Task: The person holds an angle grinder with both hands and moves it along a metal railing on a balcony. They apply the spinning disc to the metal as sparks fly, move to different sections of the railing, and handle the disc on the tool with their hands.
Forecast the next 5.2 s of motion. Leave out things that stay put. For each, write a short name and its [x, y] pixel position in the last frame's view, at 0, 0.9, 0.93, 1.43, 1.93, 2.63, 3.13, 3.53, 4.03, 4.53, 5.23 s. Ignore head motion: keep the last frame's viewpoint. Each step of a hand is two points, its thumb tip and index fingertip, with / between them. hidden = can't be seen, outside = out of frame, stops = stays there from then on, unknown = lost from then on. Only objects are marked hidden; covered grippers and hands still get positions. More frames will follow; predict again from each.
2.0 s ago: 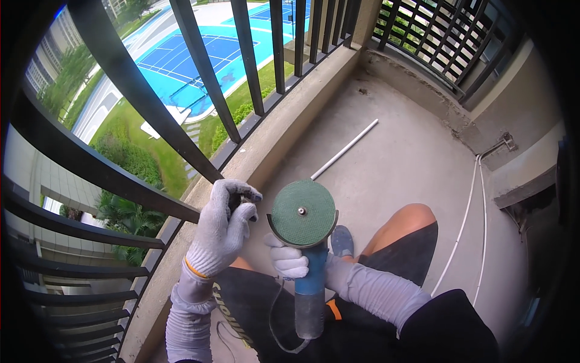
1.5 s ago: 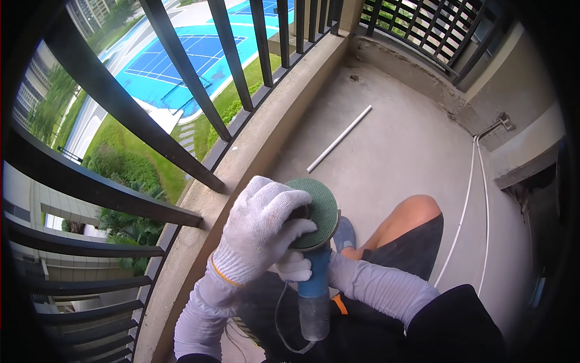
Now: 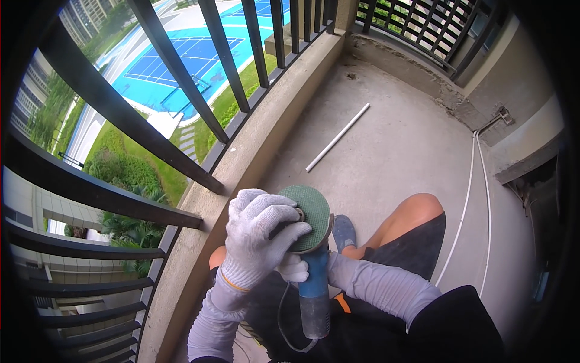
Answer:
blue angle grinder: [314, 268] [313, 267] [313, 267] [314, 268] [316, 269] [320, 269] [319, 268] [307, 260] [303, 255] [287, 244] [293, 243]
green cutting disc: [304, 217] [304, 215] [304, 215] [307, 216] [307, 217] [312, 219] [309, 216] [293, 207] [286, 203] [243, 230] [256, 229]
metal lock nut: [298, 215] [300, 212] [300, 212] [304, 215] [303, 217] [309, 218] [306, 214] hidden hidden hidden hidden
left hand: [302, 227]/[293, 218] [300, 223]/[296, 214] [300, 223]/[295, 214] [299, 227]/[300, 214] [311, 234]/[306, 200] [287, 222]/[308, 197] [291, 230]/[313, 223] [273, 221]/[286, 210] [265, 227]/[278, 226] [230, 177]/[249, 209] [254, 205]/[264, 216]
right hand: [309, 212]/[274, 236] [305, 214]/[277, 238] [304, 214]/[276, 238] [307, 214]/[279, 240] [320, 213]/[278, 245] [307, 216]/[283, 242] [310, 214]/[279, 243] [315, 193]/[284, 223] [327, 192]/[276, 212] [280, 231]/[261, 220] [276, 236]/[269, 223]

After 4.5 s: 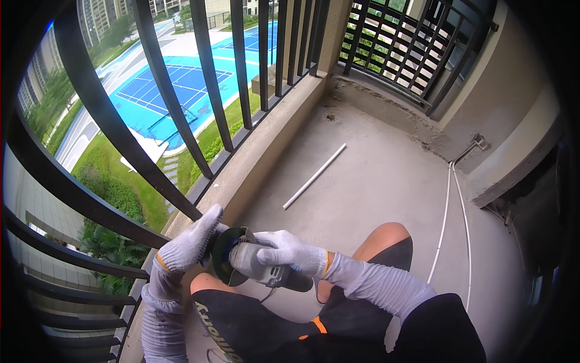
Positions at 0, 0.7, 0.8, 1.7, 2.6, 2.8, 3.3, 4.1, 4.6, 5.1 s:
blue angle grinder: [263, 268] [269, 269] [271, 265] [260, 269] [245, 242] [241, 227] [233, 266] [207, 276] [216, 258] [217, 252]
green cutting disc: [225, 254] [236, 255] [235, 246] [236, 254] [211, 235] [211, 214] [201, 267] [174, 277] [185, 262] [190, 259]
left hand: [216, 207]/[231, 237] [235, 234]/[244, 245] [225, 245]/[235, 240] [230, 232]/[244, 245] [142, 246]/[134, 250] [134, 202]/[114, 206] [120, 215]/[116, 217] [224, 280]/[238, 281] [236, 266]/[244, 264] [232, 268]/[238, 252]
right hand: [257, 255]/[241, 247] [253, 261]/[248, 251] [254, 251]/[248, 246] [246, 262]/[247, 253] [247, 260]/[251, 245] [233, 232]/[236, 234] [221, 270]/[235, 276] [201, 276]/[206, 281] [207, 256]/[218, 261] [221, 262]/[220, 256]

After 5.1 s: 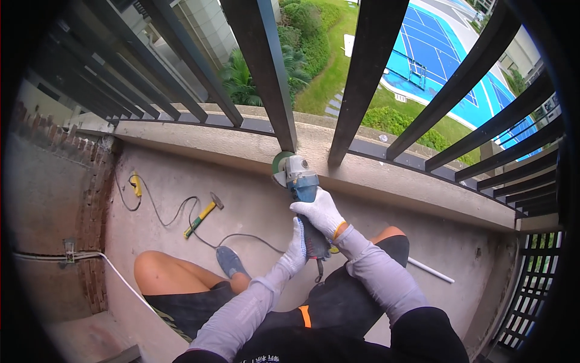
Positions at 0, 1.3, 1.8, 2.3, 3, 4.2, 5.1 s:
blue angle grinder: [304, 192] [313, 179] [316, 177] [315, 176] [318, 171] [319, 168] [315, 172]
green cutting disc: [283, 164] [295, 166] [296, 164] [295, 164] [301, 159] [300, 159] [297, 163]
left hand: [292, 216]/[314, 213] [314, 178]/[324, 184] [322, 178]/[330, 186] [321, 177]/[329, 186] [323, 170]/[330, 181] [323, 164]/[331, 174] [320, 171]/[327, 182]
right hand: [293, 205]/[300, 199] [309, 188]/[320, 188] [314, 184]/[325, 184] [313, 184]/[324, 183] [317, 179]/[327, 179] [319, 175]/[326, 176] [313, 180]/[323, 180]

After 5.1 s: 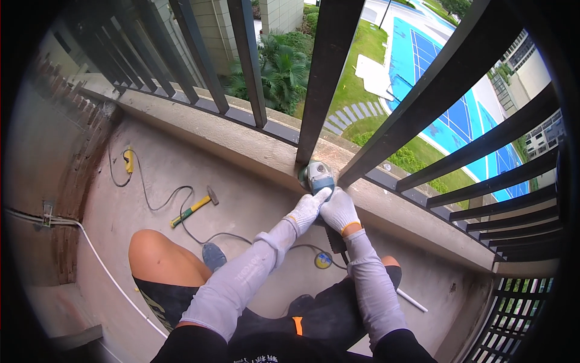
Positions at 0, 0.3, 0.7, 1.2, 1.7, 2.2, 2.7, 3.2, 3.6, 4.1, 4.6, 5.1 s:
blue angle grinder: [323, 189] [324, 185] [327, 183] [306, 201] [255, 206] [299, 219] [339, 173] [320, 200] [386, 220] [415, 156] [430, 95] [401, 37]
green cutting disc: [307, 176] [309, 173] [310, 172] [291, 180] [239, 164] [297, 168] [346, 121] [329, 143] [372, 124] [420, 104] [408, 58] [394, 25]
left hand: [328, 188]/[330, 200] [328, 185]/[332, 194] [332, 182]/[336, 192] [301, 196]/[310, 204] [275, 258]/[268, 250] [293, 271]/[285, 256] [327, 220]/[317, 203] [308, 250]/[299, 233] [366, 268]/[356, 249] [409, 203]/[394, 187] [439, 123]/[410, 111] [429, 85]/[409, 72]
right hand: [321, 196]/[329, 197] [322, 192]/[330, 194] [326, 192]/[331, 193] [299, 207]/[312, 208] [246, 207]/[242, 214] [290, 233]/[291, 227] [398, 260]/[404, 258] [445, 253]/[445, 252] [460, 261]/[457, 260] [465, 195]/[444, 190] [446, 84]/[422, 86] [413, 44]/[401, 43]

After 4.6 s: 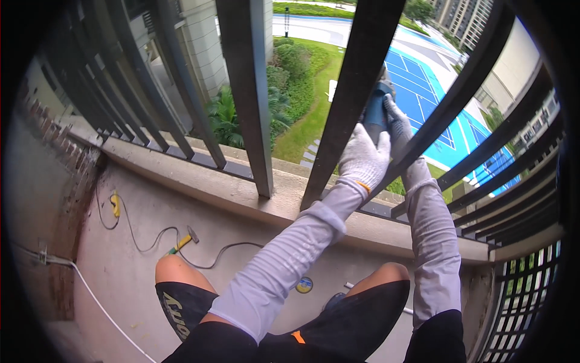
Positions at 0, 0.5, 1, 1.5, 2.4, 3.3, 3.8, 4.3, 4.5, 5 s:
blue angle grinder: [376, 109] [347, 59] [323, 99] [308, 170] [296, 182] [295, 183] [314, 132] [371, 111] [366, 99] [403, 123]
green cutting disc: [351, 79] [339, 49] [300, 106] [293, 184] [290, 192] [286, 197] [301, 137] hidden hidden hidden
left hand: [386, 134]/[359, 130] [375, 99]/[355, 92] [376, 172]/[372, 169] [311, 232]/[309, 242] [314, 199]/[308, 203] [329, 199]/[300, 198] [339, 193]/[301, 203] [332, 208]/[307, 206] [288, 280]/[281, 273] [415, 174]/[378, 151]
right hand: [390, 94]/[369, 102] [362, 63]/[352, 65] [331, 114]/[331, 106] [317, 186]/[307, 171] [311, 192]/[299, 179] [311, 187]/[303, 173] [324, 146]/[325, 131] [351, 80]/[354, 82] [351, 64]/[354, 69] [415, 93]/[395, 95]

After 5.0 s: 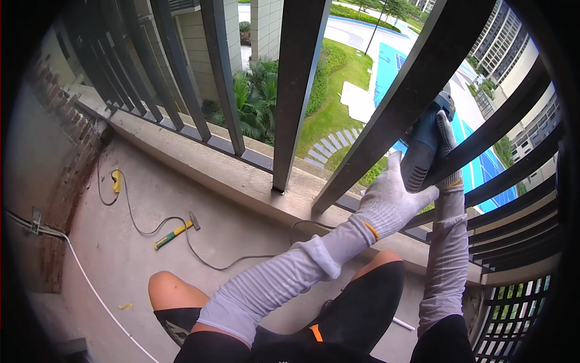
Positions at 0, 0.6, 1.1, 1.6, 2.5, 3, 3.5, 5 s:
blue angle grinder: [426, 141] [416, 185] hidden hidden hidden hidden hidden hidden
left hand: [432, 191]/[397, 163] [417, 245]/[397, 232] unknown
right hand: [441, 113]/[420, 111] [447, 205]/[417, 206] unknown

